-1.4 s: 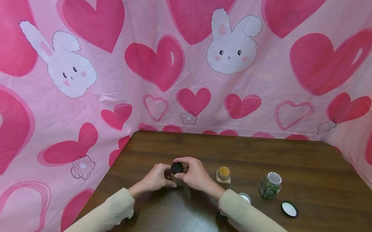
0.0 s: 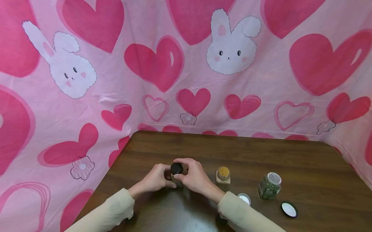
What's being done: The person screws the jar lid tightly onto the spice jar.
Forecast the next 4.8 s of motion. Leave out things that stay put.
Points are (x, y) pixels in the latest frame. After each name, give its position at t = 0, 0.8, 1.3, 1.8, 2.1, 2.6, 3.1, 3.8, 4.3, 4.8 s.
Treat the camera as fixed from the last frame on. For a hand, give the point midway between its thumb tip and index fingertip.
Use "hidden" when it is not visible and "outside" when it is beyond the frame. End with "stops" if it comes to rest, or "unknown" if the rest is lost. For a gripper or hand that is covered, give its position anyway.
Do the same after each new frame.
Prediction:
left hand: (176, 184) (177, 184) (178, 183) (178, 183) (178, 184) (177, 179) (170, 172) (172, 177) (183, 190) (194, 197)
right hand: (173, 170) (179, 174) (182, 178) (185, 185) (188, 188) (193, 191) (198, 192) (203, 198) (205, 201) (208, 202)

